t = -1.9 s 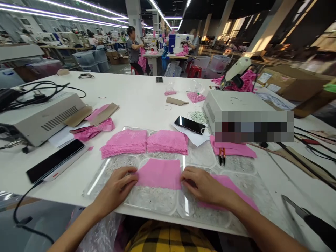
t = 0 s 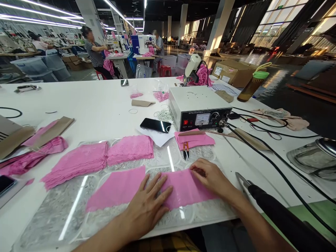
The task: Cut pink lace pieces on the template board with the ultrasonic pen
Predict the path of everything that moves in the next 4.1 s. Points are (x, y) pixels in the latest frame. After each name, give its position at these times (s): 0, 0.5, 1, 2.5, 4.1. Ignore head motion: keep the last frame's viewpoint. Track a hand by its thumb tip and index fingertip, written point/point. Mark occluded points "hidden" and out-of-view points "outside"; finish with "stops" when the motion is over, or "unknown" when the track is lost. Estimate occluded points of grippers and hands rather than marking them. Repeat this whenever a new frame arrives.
left hand: (164, 205)/(172, 188) (166, 208)/(171, 187) (165, 206)/(169, 186) (163, 199)/(167, 182) (165, 204)/(174, 188)
right hand: (193, 170)/(191, 173) (193, 168)/(193, 173) (193, 168)/(193, 173) (220, 184)/(214, 185) (228, 196)/(217, 190)

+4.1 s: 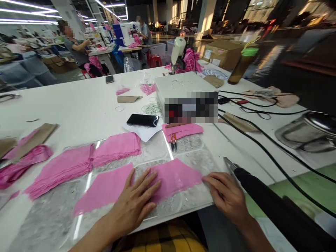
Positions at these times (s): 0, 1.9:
black ultrasonic cutting pen: (276, 207) (285, 193)
left hand: (153, 199)/(162, 182) (196, 202)/(200, 183)
right hand: (215, 183)/(203, 179) (258, 177)/(270, 172)

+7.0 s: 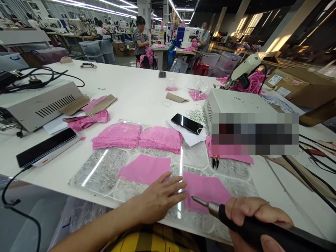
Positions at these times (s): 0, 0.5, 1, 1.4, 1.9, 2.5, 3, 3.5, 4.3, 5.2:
black ultrasonic cutting pen: (270, 233) (258, 201) (254, 193) (254, 193) (233, 198) (211, 199) (212, 197) (212, 196) (210, 192) (159, 179)
left hand: (175, 198)/(188, 195) (185, 202)/(190, 188) (186, 202)/(191, 188) (186, 203)/(191, 189) (155, 183)/(165, 180) (154, 201)/(163, 182) (157, 209)/(167, 181) (159, 210)/(168, 180) (160, 211)/(168, 180) (111, 173)/(127, 169)
right hand: (264, 224)/(259, 217) (228, 183)/(230, 177) (224, 178)/(225, 172) (223, 177)/(224, 171) (226, 191)/(225, 185) (207, 196)/(205, 191) (207, 195)/(204, 189) (206, 192)/(204, 187) (203, 190)/(202, 185) unknown

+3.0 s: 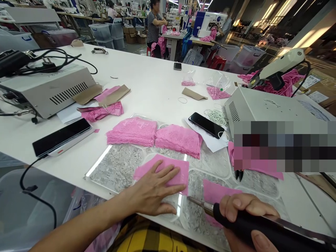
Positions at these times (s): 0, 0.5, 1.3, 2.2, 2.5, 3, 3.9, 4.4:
black ultrasonic cutting pen: (269, 231) (270, 231) (264, 223) (198, 197) (177, 189) (156, 180) (150, 181) (158, 176)
left hand: (176, 217)/(186, 187) (178, 218)/(187, 186) (179, 219)/(188, 186) (127, 172)/(143, 169) (120, 173)/(141, 173) (120, 175)/(138, 180) stops
right hand: (260, 226)/(253, 216) (259, 222)/(253, 214) (251, 217)/(247, 210) unknown

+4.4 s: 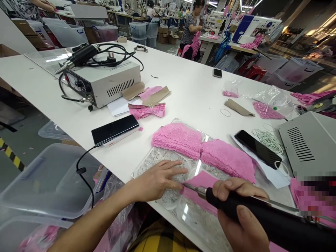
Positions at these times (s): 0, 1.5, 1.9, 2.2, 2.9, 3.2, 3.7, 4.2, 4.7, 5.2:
black ultrasonic cutting pen: (265, 218) (300, 202) (293, 203) (292, 203) (279, 204) (300, 208) (329, 211) (328, 210) outside outside
left hand: (163, 181)/(181, 191) (180, 196)/(190, 195) (179, 196)/(190, 196) (179, 197)/(189, 196) (179, 197)/(189, 196) (179, 196)/(191, 195) (196, 191)/(204, 185) (193, 191)/(202, 185) stops
right hand: (240, 201)/(241, 197) (257, 179)/(261, 179) (256, 186)/(259, 184) (254, 185)/(257, 183) (249, 189)/(250, 185) (263, 190)/(265, 186) (280, 188)/(283, 184) (278, 186)/(281, 183) (288, 191)/(291, 187) (289, 189)/(291, 186)

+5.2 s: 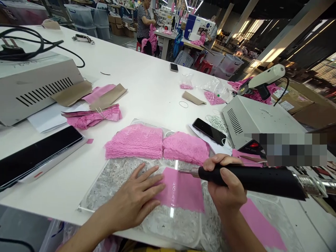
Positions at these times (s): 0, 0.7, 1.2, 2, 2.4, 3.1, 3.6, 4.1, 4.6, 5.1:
black ultrasonic cutting pen: (254, 179) (272, 187) (293, 194) (294, 194) (309, 206) (303, 207) (311, 212) (315, 220) (315, 219) (309, 215)
right hand: (224, 170)/(225, 166) (241, 176)/(242, 172) (259, 179)/(258, 176) (253, 177)/(254, 175) (269, 192)/(268, 186) (264, 192)/(265, 186) (272, 196)/(270, 190) (281, 209)/(275, 200) (276, 209)/(270, 201) (269, 199)/(270, 193)

